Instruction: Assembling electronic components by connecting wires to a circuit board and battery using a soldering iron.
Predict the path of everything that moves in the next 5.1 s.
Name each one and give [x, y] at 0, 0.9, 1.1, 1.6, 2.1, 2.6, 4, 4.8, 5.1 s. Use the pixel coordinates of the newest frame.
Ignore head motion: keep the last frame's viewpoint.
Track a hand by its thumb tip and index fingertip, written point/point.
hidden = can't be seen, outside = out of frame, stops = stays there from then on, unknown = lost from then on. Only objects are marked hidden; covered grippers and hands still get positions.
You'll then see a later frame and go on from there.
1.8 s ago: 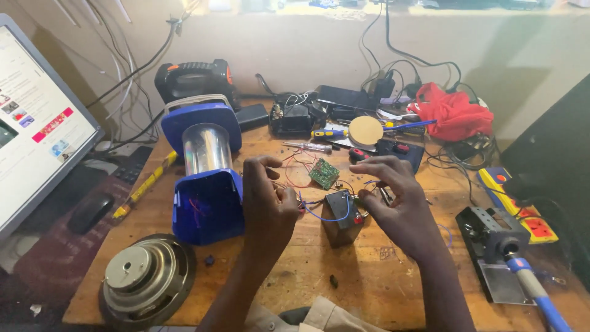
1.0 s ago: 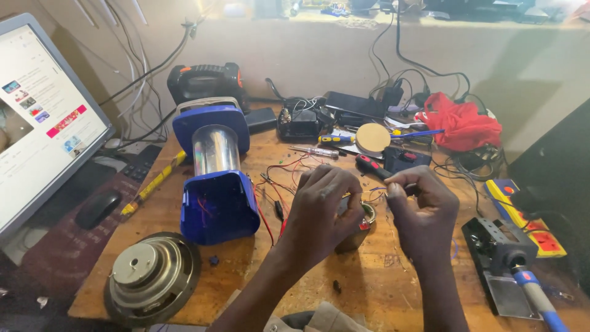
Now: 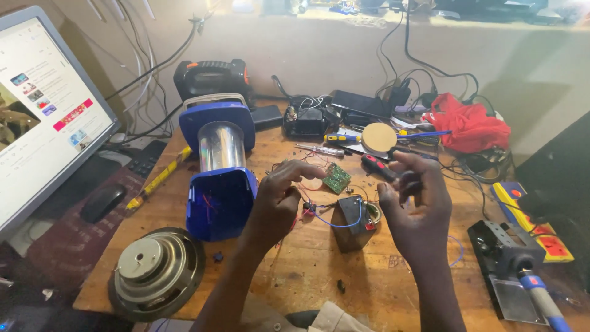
thin blue wire: [343, 226] [328, 201] [331, 205] [348, 193] [351, 193] [354, 194] [351, 225] [355, 216] [353, 209]
left hand: [291, 200]/[322, 179] [317, 199]/[317, 198] [310, 194]/[313, 193] [337, 195]/[341, 187] [330, 201]/[333, 178] [330, 200]/[331, 182] [343, 224]/[344, 220] [349, 218]/[347, 220] [353, 223]/[347, 226]
right hand: [387, 186]/[397, 158] [333, 210]/[335, 215] [343, 209]/[349, 221] [350, 197]/[351, 207] [357, 200]/[356, 206] [364, 200]/[361, 207] [356, 228]/[353, 227] [353, 222]/[356, 221] [356, 219]/[357, 225]

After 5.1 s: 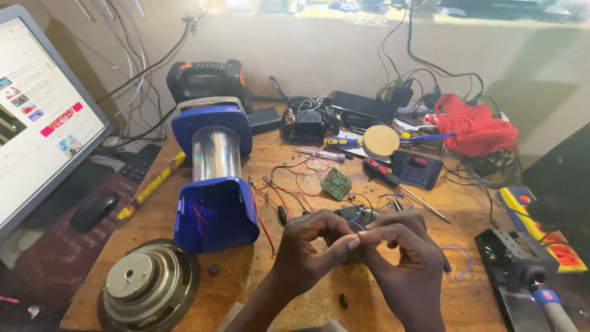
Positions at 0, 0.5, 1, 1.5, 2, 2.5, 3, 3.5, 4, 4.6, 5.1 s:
black rectangular battery: [352, 227] [352, 227] [362, 226] [362, 232] [358, 233] [356, 233] [356, 232] [359, 235] stops
thin blue wire: [356, 224] [353, 224] [361, 223] [358, 222] [320, 190] [308, 186] [318, 183] [330, 182] [334, 184] [335, 194] [331, 186]
left hand: [356, 240]/[351, 243] [346, 216]/[335, 193] [373, 243]/[357, 202] [354, 236]/[351, 225] [336, 181]/[333, 177] [329, 188]/[322, 183] [340, 191]/[335, 177] [354, 192]/[359, 194] [354, 193]/[358, 196] [357, 202]/[358, 200] [349, 188]/[354, 189]
right hand: [360, 234]/[361, 242] [385, 212]/[371, 202] [380, 212]/[367, 203] [368, 215]/[363, 207] [368, 213]/[365, 205] [368, 214]/[365, 208] [366, 214]/[364, 205] [364, 217]/[364, 207] [362, 217]/[363, 208] [363, 216]/[362, 208] [359, 218]/[358, 208]

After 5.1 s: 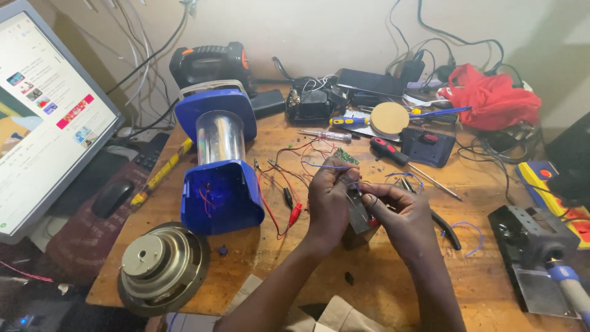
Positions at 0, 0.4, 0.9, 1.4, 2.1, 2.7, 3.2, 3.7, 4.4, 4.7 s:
black rectangular battery: [360, 219] [356, 220] [356, 220] [356, 220] [363, 225] [357, 217] [358, 216] [358, 217] [350, 225] [349, 225]
thin blue wire: [332, 167] [328, 166] [323, 168] [330, 174] [328, 183] [302, 207] [301, 231] stops
left hand: [351, 169]/[356, 169] [345, 170]/[350, 169] [333, 177]/[342, 173] [351, 196]/[356, 192] [357, 198]/[358, 199] [338, 213]/[338, 178] [350, 242]/[349, 199] [352, 242]/[346, 204] [333, 266]/[337, 208] [260, 219]/[260, 231]
right hand: [362, 198]/[360, 188] [426, 189]/[419, 179] [416, 198]/[410, 188] [384, 200]/[379, 195] [349, 244]/[360, 194] [351, 234]/[364, 191] [360, 230]/[362, 191] [361, 230]/[365, 199] [370, 239]/[374, 184] [373, 228]/[380, 180]

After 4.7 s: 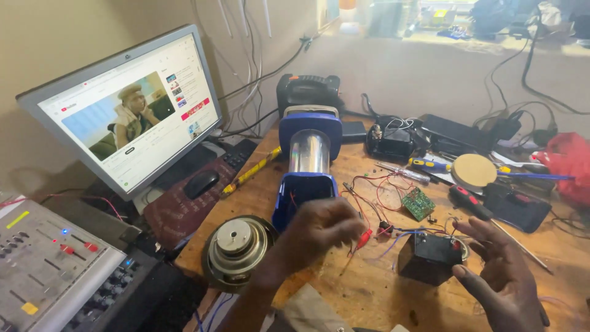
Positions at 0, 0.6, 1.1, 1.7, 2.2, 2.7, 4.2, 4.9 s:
black rectangular battery: [431, 258] [439, 260] [426, 269] [382, 244] [382, 243] [372, 235] [362, 226] [361, 226]
blue lantern housing: [309, 172] [330, 171] [360, 159] [357, 160] stops
left hand: [363, 226]/[358, 236] [328, 186]/[331, 167] [351, 170]/[357, 155] [343, 169]/[354, 156] [355, 191]/[355, 187] [344, 179]/[349, 177] [352, 187]/[353, 187] [348, 190]/[356, 187]
right hand: [458, 267]/[473, 222] [435, 269]/[451, 229] [421, 279]/[436, 241] [375, 252]/[389, 216] [380, 252]/[390, 218] [366, 246]/[371, 208] [367, 208]/[365, 196] [370, 210]/[363, 199]

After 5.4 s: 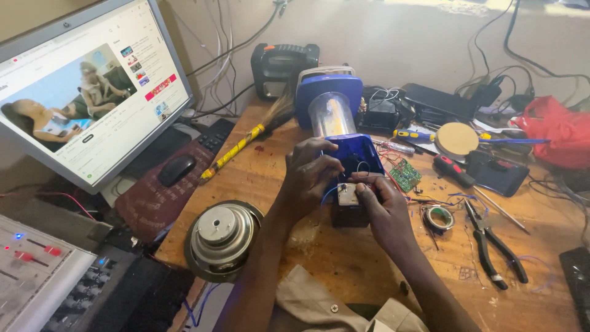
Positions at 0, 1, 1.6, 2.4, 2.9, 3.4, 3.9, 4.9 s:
blue lantern housing: [336, 136] [340, 138] [339, 138] [337, 140] [343, 141] [358, 141] [355, 140] [352, 139]
left hand: [338, 170]/[342, 172] [333, 181]/[345, 159] [339, 169]/[338, 169] [345, 180]/[344, 180] [350, 179]/[347, 179] [354, 180]/[356, 175] [353, 176]/[353, 170] [348, 171]/[352, 168]
right hand: [359, 185]/[352, 179] [366, 186]/[358, 180] [368, 194]/[357, 171] [368, 191]/[356, 178] [512, 220]/[501, 208] outside outside outside

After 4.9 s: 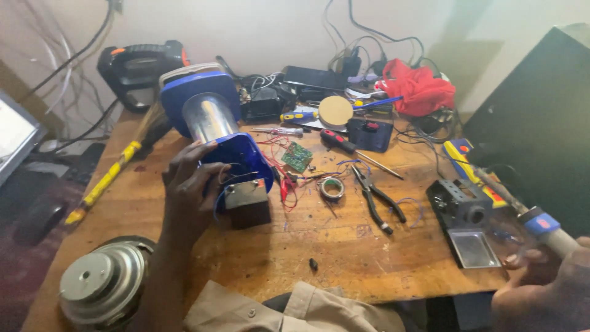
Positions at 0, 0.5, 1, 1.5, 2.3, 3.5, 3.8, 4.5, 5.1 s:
blue lantern housing: [217, 137] [201, 142] [203, 142] [203, 142] [200, 143] stops
blue-handled soldering iron: [560, 241] [315, 232] [293, 216] [291, 220] [287, 225] stops
left hand: [223, 172]/[226, 167] [213, 178]/[213, 177] [219, 181]/[219, 182] [220, 182]/[218, 182] [217, 182]/[216, 182] [216, 181]/[219, 183] [217, 182]/[219, 183] [221, 181]/[217, 179] [213, 183]/[214, 181]
right hand: [576, 253]/[559, 240] [307, 233]/[316, 220] [282, 212]/[288, 207] [279, 215]/[284, 209] [275, 220]/[279, 215] [277, 217]/[282, 213] [274, 216]/[285, 213] [280, 219]/[287, 214] [276, 221]/[284, 215]

